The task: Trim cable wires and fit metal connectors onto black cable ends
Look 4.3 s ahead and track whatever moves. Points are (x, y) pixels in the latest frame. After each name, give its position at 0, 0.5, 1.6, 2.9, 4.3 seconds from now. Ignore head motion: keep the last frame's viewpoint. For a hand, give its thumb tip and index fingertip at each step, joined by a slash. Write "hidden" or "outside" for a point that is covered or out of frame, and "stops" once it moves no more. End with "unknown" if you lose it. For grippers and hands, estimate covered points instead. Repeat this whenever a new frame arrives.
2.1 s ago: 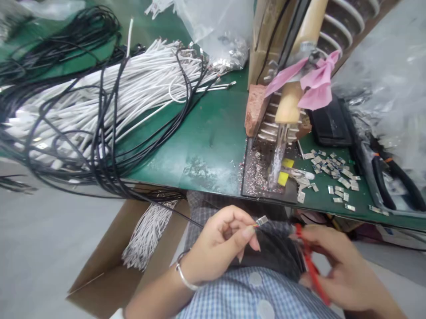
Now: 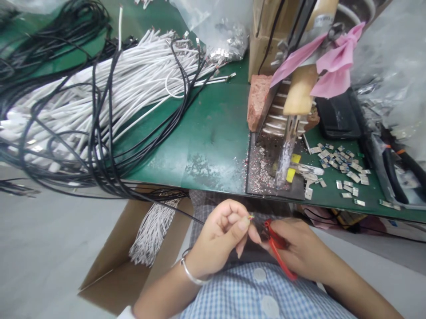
red-handled scissors: (276, 245) (272, 235) (268, 237) (278, 236) (278, 235)
left hand: (247, 219)/(245, 222) (247, 219)/(243, 222) (245, 220)/(247, 226) (249, 223)/(258, 229) (246, 225)/(257, 231)
right hand: (263, 238)/(280, 249) (273, 228)/(274, 241) (265, 231)/(270, 243) (279, 233)/(284, 240) (279, 225)/(283, 243)

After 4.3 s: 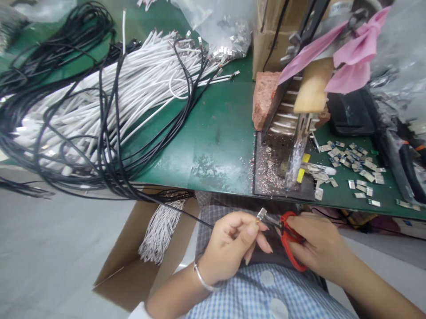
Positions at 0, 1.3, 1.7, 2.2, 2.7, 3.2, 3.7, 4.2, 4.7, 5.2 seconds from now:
red-handled scissors: (288, 236) (294, 240) (295, 243) (295, 240) (280, 254) (288, 247) (300, 237) (300, 241) (301, 244) (300, 248)
black cable with metal connector: (258, 219) (264, 226) (266, 226) (266, 224) (261, 219) (262, 222) (270, 236) (271, 242) (273, 245) (276, 248)
left hand: (255, 226)/(266, 232) (264, 235)/(270, 249) (265, 234)/(268, 245) (264, 231)/(268, 242) (260, 228)/(265, 234) (260, 228)/(268, 234) (270, 238)/(268, 255) (266, 239)/(268, 261) (268, 239)/(272, 262) (275, 250)/(281, 267)
right hand: (289, 226)/(293, 244) (292, 232)/(297, 244) (295, 236)/(303, 251) (293, 232)/(297, 242) (265, 241)/(280, 257) (276, 238)/(281, 248) (298, 233)/(304, 240) (298, 239)/(302, 245) (297, 238)/(302, 247) (295, 241)/(300, 250)

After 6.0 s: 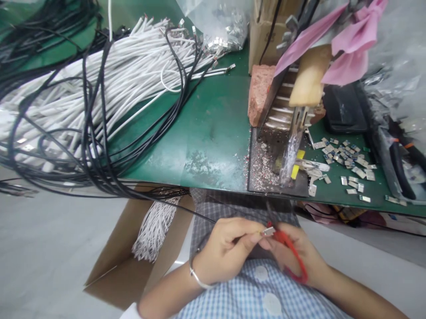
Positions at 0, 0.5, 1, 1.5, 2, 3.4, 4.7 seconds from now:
red-handled scissors: (285, 246) (343, 216) outside stops
black cable with metal connector: (264, 233) (263, 223) (275, 223) (277, 229) (273, 226) (275, 224) (270, 226)
left hand: (262, 234)/(272, 247) (262, 229)/(262, 231) (276, 227)/(269, 231) (273, 236)/(275, 240) (269, 232)/(271, 240) (264, 232)/(275, 235) (265, 228)/(261, 235)

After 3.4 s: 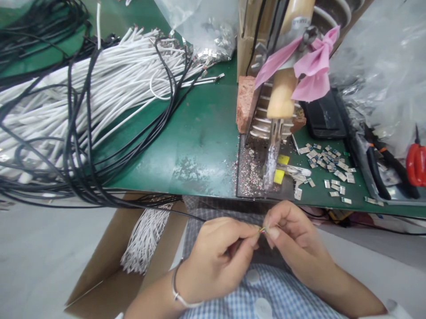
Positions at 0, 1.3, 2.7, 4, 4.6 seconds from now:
black cable with metal connector: (262, 230) (257, 232) (260, 197) (260, 202) (261, 201)
left hand: (252, 239)/(261, 241) (253, 235)/(249, 242) (260, 199)/(255, 206) (259, 208)/(256, 214) (257, 210)/(258, 215)
right hand: (271, 224)/(271, 231) (266, 226)/(268, 231) (277, 212)/(276, 217) stops

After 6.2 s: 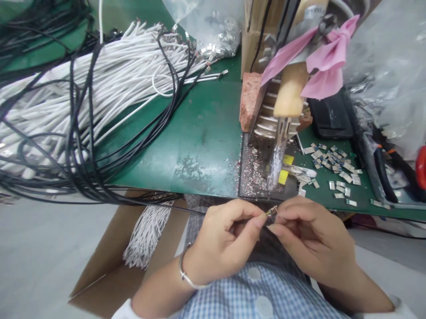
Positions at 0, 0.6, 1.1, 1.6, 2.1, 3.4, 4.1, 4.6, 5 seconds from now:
black cable with metal connector: (270, 213) (272, 222) (265, 211) (265, 206) (267, 198) stops
left hand: (263, 219)/(264, 226) (263, 226)/(266, 236) (260, 213)/(260, 223) (260, 213)/(262, 220) (261, 203)/(262, 212) (260, 206)/(261, 216) (262, 203)/(262, 214) (259, 205)/(260, 215) (262, 206)/(262, 219)
right hand: (277, 225)/(281, 228) (296, 221)/(297, 225) (284, 224)/(279, 229) (280, 219)/(276, 225) (284, 215)/(282, 222) (280, 216)/(275, 222) stops

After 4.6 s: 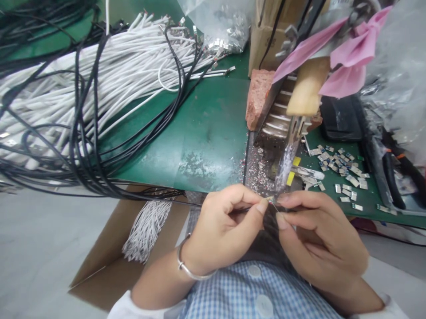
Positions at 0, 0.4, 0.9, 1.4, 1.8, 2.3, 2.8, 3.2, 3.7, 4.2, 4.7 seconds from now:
left hand: (264, 205)/(265, 216) (268, 206)/(267, 219) (265, 207)/(264, 218) (266, 208)/(266, 218) (269, 214)/(267, 221) (271, 212)/(265, 218) (272, 208)/(265, 214) (273, 211)/(265, 213) stops

